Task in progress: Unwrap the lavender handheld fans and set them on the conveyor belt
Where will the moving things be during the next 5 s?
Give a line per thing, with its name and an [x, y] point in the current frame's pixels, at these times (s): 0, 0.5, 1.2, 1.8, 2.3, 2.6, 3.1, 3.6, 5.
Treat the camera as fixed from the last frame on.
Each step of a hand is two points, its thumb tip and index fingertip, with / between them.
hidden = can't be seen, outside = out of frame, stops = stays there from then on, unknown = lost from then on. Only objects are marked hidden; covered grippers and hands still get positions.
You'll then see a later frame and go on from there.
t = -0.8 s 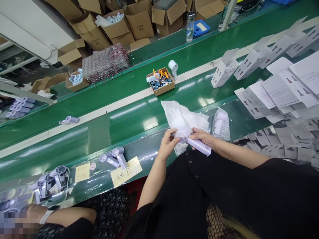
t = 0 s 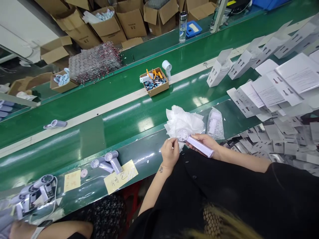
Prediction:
lavender handheld fan: [195, 143] [197, 145] [197, 144] [200, 136] [202, 117] [206, 117] stops
lavender handheld fan: [114, 161] [114, 161] [114, 161] [114, 161] [110, 160] [164, 135] [199, 128] [184, 138] [192, 139]
clear bubble wrap bag: [179, 129] [181, 129] [188, 128] [200, 136] [199, 117] [205, 116] stops
clear bubble wrap bag: hidden hidden hidden hidden hidden hidden [171, 133] [171, 132] [183, 129]
left hand: [175, 141]/[177, 139] [185, 137]/[184, 131] [188, 137]/[189, 141] [199, 147]/[200, 149] [117, 158]/[114, 165] [161, 135]/[164, 139] [163, 127]/[162, 127] [165, 131]/[167, 131] [181, 139]/[183, 137]
right hand: [191, 136]/[191, 136] [192, 137]/[191, 134] [196, 135]/[199, 135] [204, 133]/[202, 126] [199, 122]/[200, 117] [175, 124]/[173, 126] [196, 121]/[193, 122] [178, 138]/[174, 131] [188, 131]/[187, 134]

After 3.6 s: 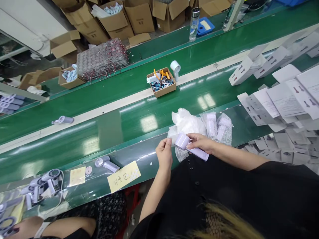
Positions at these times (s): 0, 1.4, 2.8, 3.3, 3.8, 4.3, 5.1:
lavender handheld fan: [191, 147] [199, 147] [206, 125] [211, 125] stops
lavender handheld fan: [107, 165] [107, 165] hidden [231, 126] [209, 148] [208, 157] [203, 166]
clear bubble wrap bag: [177, 138] [190, 135] [205, 129] [211, 125] stops
clear bubble wrap bag: hidden hidden hidden [201, 137] [198, 141] [192, 149] [194, 141]
left hand: [172, 139]/[174, 139] [189, 148]/[191, 146] unknown
right hand: [186, 148]/[181, 139] [196, 141]/[195, 143] [199, 125]/[200, 126] [232, 119]/[226, 121] [214, 146]/[207, 144] [210, 156]/[204, 153] [199, 163]/[199, 159]

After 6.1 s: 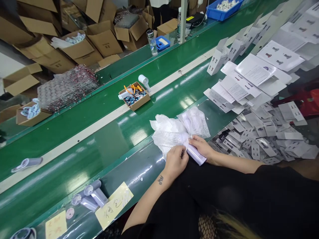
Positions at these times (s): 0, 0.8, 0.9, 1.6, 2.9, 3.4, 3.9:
lavender handheld fan: [192, 150] [187, 145] [187, 148] [183, 123] stops
lavender handheld fan: [96, 193] [96, 193] [96, 193] [101, 182] [190, 148] [188, 148] [189, 151]
clear bubble wrap bag: [170, 141] [183, 146] [185, 148] [183, 125] stops
clear bubble wrap bag: hidden hidden hidden hidden [167, 143] [165, 136] [173, 144]
left hand: [183, 149]/[184, 148] [199, 153]/[205, 152] [193, 155]/[198, 153] [112, 178]/[115, 182] [172, 147]/[169, 146] [172, 153]/[173, 153] [182, 153]/[181, 156]

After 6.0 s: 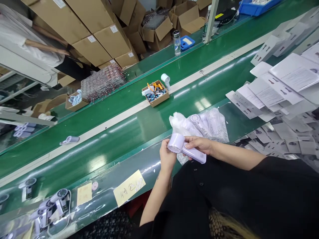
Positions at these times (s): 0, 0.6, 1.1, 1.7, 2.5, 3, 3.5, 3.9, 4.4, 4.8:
lavender handheld fan: [186, 148] [189, 153] [186, 153] [234, 136] [268, 91] [226, 79] [208, 74] [217, 72] [226, 70] [226, 70]
bubble-wrapped lavender fan: [220, 125] [220, 125] [220, 125] [220, 125] [220, 125] [220, 125] [220, 125] [220, 125] [220, 121] [232, 116]
clear bubble wrap bag: [179, 149] [179, 148] [175, 139] [226, 139] [258, 96] [222, 80] [206, 75] [215, 74] [226, 70] [226, 70]
white product box: hidden hidden hidden hidden outside [318, 25] [225, 68] [234, 58] [245, 59] [245, 59]
left hand: [177, 147]/[174, 143] [172, 150]/[172, 147] [180, 157]/[182, 156] [215, 136]/[210, 135] [248, 91]/[238, 90] [212, 75]/[206, 76] [201, 74]/[194, 76] [221, 79]/[213, 76] [222, 123]/[223, 123] [227, 111]/[240, 103]
right hand: [187, 148]/[180, 144] [187, 152]/[183, 143] [186, 149]/[189, 145] unknown

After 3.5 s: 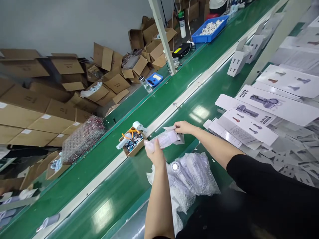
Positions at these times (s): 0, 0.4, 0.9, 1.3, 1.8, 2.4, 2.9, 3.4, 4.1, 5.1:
lavender handheld fan: [192, 173] [192, 173] [192, 173] [192, 173] [192, 173] [192, 173] [192, 173] [192, 173] [192, 173] [206, 167]
lavender handheld fan: [162, 140] [174, 132] [198, 116] stops
bubble-wrapped lavender fan: [204, 173] [204, 173] [204, 170] [208, 177] [197, 161] [195, 143] [198, 136] [188, 140] [177, 128] [177, 128]
clear bubble wrap bag: [192, 173] [192, 173] [192, 173] [192, 173] [192, 173] [192, 173] [192, 173] [192, 173] [192, 173] [207, 169]
clear bubble wrap bag: [162, 140] [174, 132] [198, 116] stops
white product box: [175, 135] [177, 131] [199, 120] stops
white product box: hidden hidden hidden [285, 149] [218, 143] [202, 141] [202, 137] [189, 139] [177, 129] [177, 129]
white product box: hidden hidden hidden hidden hidden hidden [233, 134] [221, 129] [216, 148] [228, 157]
left hand: [157, 138]/[153, 139] [182, 135]/[174, 131] [204, 178]/[207, 176] [200, 174]/[211, 163] [189, 165]/[184, 153] [199, 150]/[190, 142] [201, 144]/[197, 137] [187, 146]/[184, 148] [214, 178]/[196, 148] [210, 177]/[202, 166]
right hand: [176, 130]/[175, 130] [179, 126]/[178, 128] [196, 122]/[192, 119] [284, 145]/[291, 139] [215, 143]/[211, 138] [206, 137]/[203, 138] [235, 132]/[233, 131] [221, 140]/[217, 122] [225, 140]/[215, 142] [231, 149]/[233, 155]

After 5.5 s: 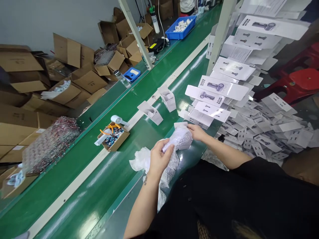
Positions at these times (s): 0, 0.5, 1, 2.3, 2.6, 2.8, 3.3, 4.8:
lavender handheld fan: [177, 140] [177, 142] [140, 129] [137, 125] stops
lavender handheld fan: [168, 151] [168, 151] [168, 151] [167, 150] [167, 150] [166, 151] [164, 126] [181, 128]
lavender handheld fan: [168, 97] [168, 97] [167, 92] [170, 86] stops
clear bubble wrap bag: [178, 139] [177, 142] [140, 129] [137, 125] stops
clear bubble wrap bag: [168, 151] [168, 151] [168, 151] [167, 150] [167, 150] [166, 151] [164, 126] [181, 128]
clear bubble wrap bag: [168, 97] [168, 97] [167, 92] [170, 86] stops
white product box: [168, 100] [168, 100] [167, 94] [170, 90] stops
white product box: [183, 131] [177, 138] [142, 128] [136, 126] stops
white product box: hidden hidden hidden [175, 124] [177, 133] [180, 126] [179, 130] [182, 128]
left hand: [171, 148]/[168, 142] [185, 154]/[184, 146] [148, 137]/[150, 137] [178, 159]/[180, 160] [175, 157]/[178, 157] [167, 152]/[175, 146] [154, 123]/[149, 125] [185, 140]/[181, 127]
right hand: [185, 129]/[182, 131] [182, 136]/[178, 137] [164, 98]/[173, 87] [173, 127]/[176, 125] [178, 139]/[174, 130] [186, 136]/[179, 125] [180, 135]/[180, 126] unknown

